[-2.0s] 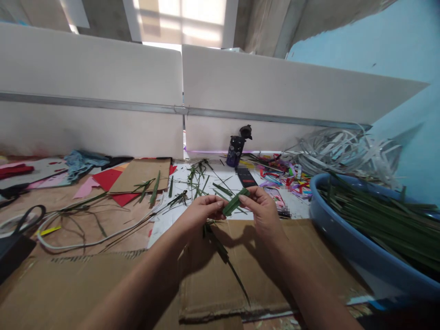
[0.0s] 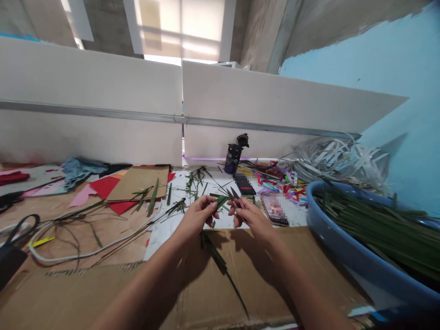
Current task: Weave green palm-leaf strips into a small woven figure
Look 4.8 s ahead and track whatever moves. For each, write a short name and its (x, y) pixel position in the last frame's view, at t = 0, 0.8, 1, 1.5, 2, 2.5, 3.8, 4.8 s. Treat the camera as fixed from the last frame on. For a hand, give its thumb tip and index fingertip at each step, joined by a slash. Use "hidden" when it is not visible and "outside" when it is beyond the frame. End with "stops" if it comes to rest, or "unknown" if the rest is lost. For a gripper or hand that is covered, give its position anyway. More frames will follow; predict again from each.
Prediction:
short palm-leaf strip: (221, 202) (224, 204) (225, 204) (225, 203) (223, 203) (224, 204) (218, 201) (226, 213)
small pink snips: (235, 197) (234, 205) (234, 206) (234, 205) (232, 206) (233, 206) (241, 211) (248, 217)
left hand: (223, 202)/(220, 206) (225, 206)/(221, 210) (226, 205)/(222, 210) (226, 206)/(222, 210) (225, 205)/(221, 209) (226, 207)/(222, 210) (220, 204)/(215, 206) (211, 231)/(199, 236)
right hand: (235, 210)/(231, 209) (233, 201)/(233, 213) (233, 201)/(235, 214) (233, 201)/(232, 213) (233, 201)/(230, 213) (233, 203)/(230, 213) (238, 212)/(237, 211) (231, 217)/(231, 213)

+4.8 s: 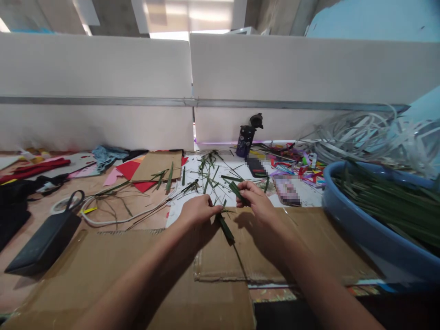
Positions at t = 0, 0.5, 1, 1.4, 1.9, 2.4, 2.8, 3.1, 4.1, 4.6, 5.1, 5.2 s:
woven palm-leaf figure: (225, 228) (217, 215) (223, 201) (226, 205) (229, 203) (224, 199) stops
short palm-leaf strip: (236, 191) (241, 193) (238, 202) (239, 198) (244, 192) (236, 204) (237, 204) (239, 206) (238, 205) (239, 207) stops
left hand: (222, 207)/(210, 211) (215, 197)/(210, 200) (221, 200)/(215, 194) (223, 202)/(219, 200) (224, 201)/(220, 200) (225, 202)/(222, 201) (225, 204)/(224, 202) (224, 202)/(222, 200) (224, 204)/(224, 201) stops
right hand: (240, 194)/(240, 191) (230, 197)/(231, 197) (223, 208)/(230, 208) (231, 201)/(232, 198) (246, 195)/(243, 190) (233, 202)/(229, 204) (233, 204)/(227, 204) (232, 204)/(226, 205) (235, 203)/(227, 203) (235, 204)/(227, 205) stops

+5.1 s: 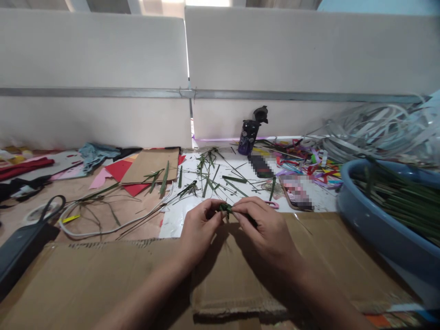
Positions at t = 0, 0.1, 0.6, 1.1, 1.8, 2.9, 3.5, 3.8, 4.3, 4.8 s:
woven palm-leaf figure: (226, 209) (226, 209) (228, 208) (227, 206) (232, 210) (234, 212) (234, 215) (235, 217) stops
short palm-leaf strip: (248, 218) (248, 218) (249, 215) (246, 216) (240, 218) (242, 227) (245, 231) (247, 235) (250, 242) (248, 237)
left hand: (224, 212)/(228, 208) (226, 212)/(228, 208) (228, 211)/(229, 209) (232, 209)/(228, 207) (230, 210)/(224, 207) (233, 211)/(226, 210) (235, 216)/(231, 214) (239, 216)/(231, 214) (236, 215)/(228, 214) (234, 212)/(227, 213)
right hand: (238, 212)/(231, 216) (238, 211)/(231, 216) (238, 210)/(233, 215) (237, 211)/(232, 216) (240, 210)/(236, 205) (242, 213)/(238, 207) (238, 209)/(237, 217) (238, 209)/(237, 217) (237, 212)/(238, 217) (238, 212)/(233, 217)

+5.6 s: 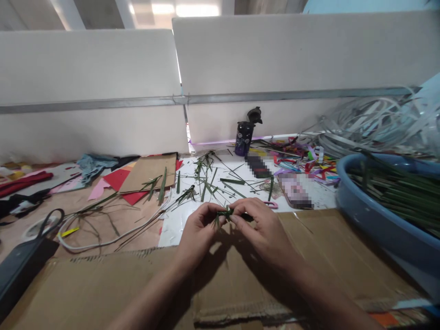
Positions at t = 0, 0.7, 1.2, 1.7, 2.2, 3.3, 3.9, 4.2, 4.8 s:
short palm-leaf strip: (245, 217) (248, 219) (246, 217) (249, 216) (248, 216) hidden hidden hidden (233, 195)
left hand: (229, 217)/(226, 214) (228, 221)/(229, 218) (232, 221)/(230, 218) (226, 213)/(221, 211) (229, 217)/(222, 213) (211, 206)/(203, 204) (219, 206)/(210, 206) (218, 204)/(210, 208) (221, 208)/(215, 202)
right hand: (235, 216)/(236, 222) (238, 217)/(240, 223) (234, 215)/(238, 224) (235, 212)/(239, 221) (235, 212)/(239, 223) (241, 200)/(239, 199) (235, 208)/(236, 206) (233, 215)/(227, 210) (239, 202)/(238, 200)

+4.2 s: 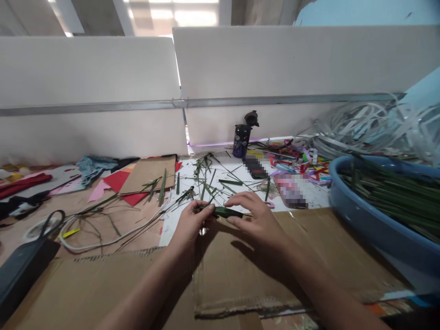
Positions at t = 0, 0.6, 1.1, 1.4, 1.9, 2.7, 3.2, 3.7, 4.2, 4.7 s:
woven palm-leaf figure: (226, 213) (225, 212) (221, 209) (220, 209) (219, 204) (218, 208) (227, 198) (220, 190) (212, 189) (215, 194)
short palm-leaf strip: hidden (229, 196) hidden hidden hidden (221, 203) stops
left hand: (217, 204)/(210, 208) (220, 207)/(214, 202) (217, 203)/(210, 203) (216, 202)/(211, 200) (223, 208)/(218, 211) (221, 208)/(216, 215) (229, 204)/(228, 206) (224, 198)/(219, 200) (214, 200)/(213, 201) (216, 196)/(215, 204)
right hand: (231, 214)/(226, 210) (237, 202)/(236, 200) (226, 217)/(228, 215) (226, 218)/(231, 217) (223, 214)/(228, 212) (238, 192)/(233, 194) (230, 187)/(230, 185) (227, 182)/(227, 174) (216, 179)/(222, 176) (218, 182)/(226, 183)

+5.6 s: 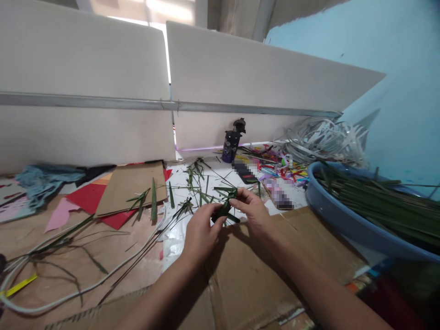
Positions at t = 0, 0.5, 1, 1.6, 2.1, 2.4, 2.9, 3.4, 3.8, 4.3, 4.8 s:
woven palm-leaf figure: (225, 208) (208, 191) (210, 193) (224, 206) (202, 202) (205, 211) (200, 221) (200, 221) (200, 221) (200, 221) (194, 228)
short palm-leaf strip: (222, 189) (222, 189) (222, 189) (222, 189) (222, 189) (222, 189) (221, 188) (216, 205) (218, 205) (210, 201) (205, 213)
left hand: (225, 217)/(226, 209) (208, 202)/(209, 205) (210, 206)/(209, 208) (216, 216)/(219, 215) (198, 210)/(195, 213) (200, 215)/(192, 219) (202, 198)/(203, 201) (217, 205)/(209, 208) (214, 203)/(209, 204) (200, 199)/(195, 201) (195, 226)/(193, 231)
right hand: (229, 200)/(233, 199) (231, 199)/(231, 198) (233, 203)/(230, 202) (231, 197)/(229, 192) (266, 176)/(264, 172) (245, 189)/(240, 188) (225, 194)/(230, 197) (219, 216)/(224, 213) (224, 217)/(229, 214) (218, 201)/(221, 200) (207, 204)/(207, 201)

